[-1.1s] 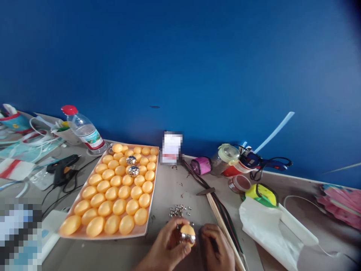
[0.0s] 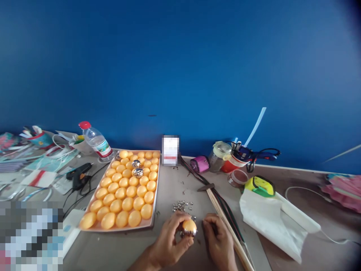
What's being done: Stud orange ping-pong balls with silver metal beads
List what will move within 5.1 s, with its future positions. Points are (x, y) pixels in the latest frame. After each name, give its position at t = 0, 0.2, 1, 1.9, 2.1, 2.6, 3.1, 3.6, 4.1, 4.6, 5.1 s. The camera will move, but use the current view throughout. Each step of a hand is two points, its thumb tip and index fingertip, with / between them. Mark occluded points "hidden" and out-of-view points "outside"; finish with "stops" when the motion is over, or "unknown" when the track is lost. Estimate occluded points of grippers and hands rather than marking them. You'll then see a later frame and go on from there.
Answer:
orange ping-pong ball partly studded with silver beads: (189, 229) (189, 226) (189, 223) (189, 221) (189, 221) (190, 222) (190, 223) (184, 216) (183, 217) (186, 218) (192, 224)
left hand: (191, 239)/(191, 220) (190, 238)/(191, 220) (190, 238)/(191, 220) (190, 228)/(188, 211) (190, 228)/(189, 212) (190, 230)/(189, 213) (191, 233)/(190, 215) (185, 222)/(184, 207) (186, 224)/(184, 208) (188, 228)/(186, 209) (192, 233)/(190, 215)
right hand: (207, 220)/(206, 223) (208, 220)/(207, 222) (209, 222)/(207, 224) (198, 230)/(199, 232) (197, 231)/(198, 233) (199, 233)/(199, 237) (197, 232)/(198, 236) (210, 224)/(206, 222) (203, 239)/(200, 244) (203, 237)/(203, 235) (199, 236)/(198, 235)

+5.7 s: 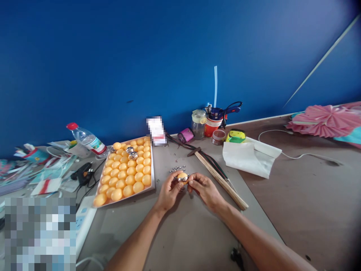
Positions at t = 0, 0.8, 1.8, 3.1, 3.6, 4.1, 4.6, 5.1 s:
orange ping-pong ball partly studded with silver beads: (183, 178) (178, 175) (176, 175) (176, 176) (179, 177) (181, 178) (182, 179) (179, 178)
left hand: (183, 182)/(182, 174) (178, 179)/(177, 170) (177, 178)/(175, 170) (179, 179)/(176, 170) (182, 183)/(179, 173) (184, 185)/(181, 174) (185, 186)/(183, 176) (183, 183)/(179, 174)
right hand: (189, 181)/(190, 183) (195, 174)/(194, 174) (192, 178)/(192, 181) (193, 175)/(194, 177) (189, 180)/(191, 180) (187, 182)/(189, 184) (187, 182)/(190, 183) (194, 179)/(192, 179)

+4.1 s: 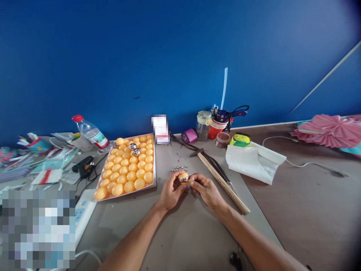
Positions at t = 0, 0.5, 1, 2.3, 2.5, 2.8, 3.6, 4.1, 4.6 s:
right hand: (189, 182)/(191, 184) (189, 182)/(193, 183) (197, 180)/(194, 179) (191, 183)/(194, 183) (191, 184)/(192, 185) (190, 184)/(192, 186) (194, 178)/(196, 181) (194, 182)/(190, 176) (188, 184)/(185, 179)

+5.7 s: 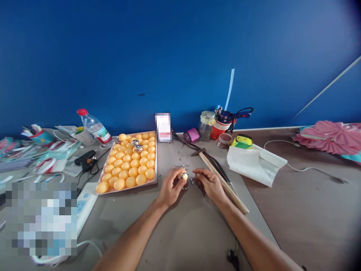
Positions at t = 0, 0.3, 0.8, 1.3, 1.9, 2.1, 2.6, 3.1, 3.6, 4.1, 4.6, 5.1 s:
right hand: (196, 174)/(194, 173) (195, 176)/(194, 174) (190, 183)/(190, 184) (191, 182)/(191, 183) (191, 182)/(191, 185) (191, 183)/(192, 185) (193, 176)/(195, 179) (190, 181)/(187, 180) (200, 172)/(199, 171) (206, 179)/(208, 173) (203, 175)/(205, 173) (200, 174)/(200, 173)

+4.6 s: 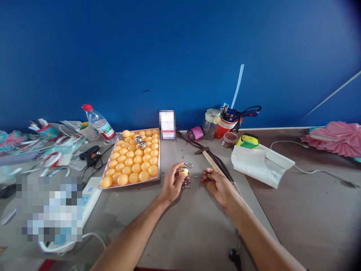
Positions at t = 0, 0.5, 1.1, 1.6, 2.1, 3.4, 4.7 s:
orange ping-pong ball partly studded with silver beads: (183, 172) (183, 173) (186, 176) (188, 178) (190, 179) (184, 176) (185, 176)
left hand: (184, 174)/(183, 165) (185, 175)/(184, 167) (189, 179)/(189, 170) (191, 182)/(193, 174) (191, 184)/(196, 176) (185, 180)/(188, 174) (189, 180)/(187, 170)
right hand: (206, 173)/(208, 172) (204, 172)/(203, 171) (199, 176)/(198, 176) (194, 180)/(195, 180) (194, 181)/(196, 183) (199, 180)/(196, 179) (200, 175)/(199, 176)

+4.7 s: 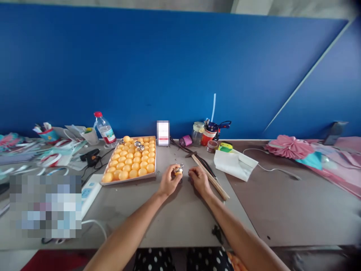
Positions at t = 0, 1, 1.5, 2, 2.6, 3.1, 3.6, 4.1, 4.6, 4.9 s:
left hand: (181, 174)/(180, 167) (179, 172)/(178, 166) (178, 172)/(178, 166) (179, 173)/(179, 167) (181, 175)/(182, 168) (182, 175)/(183, 169) (182, 176)/(184, 169) (180, 174)/(180, 168) (179, 173)/(179, 172) (173, 167)/(175, 165)
right hand: (190, 171)/(189, 173) (186, 171)/(185, 170) (186, 171)/(185, 171) (187, 169)/(187, 171) (185, 171)/(185, 174) (185, 171)/(186, 174) (189, 166)/(189, 168) (197, 162)/(191, 167) (196, 162)/(190, 167) (185, 172)/(185, 173)

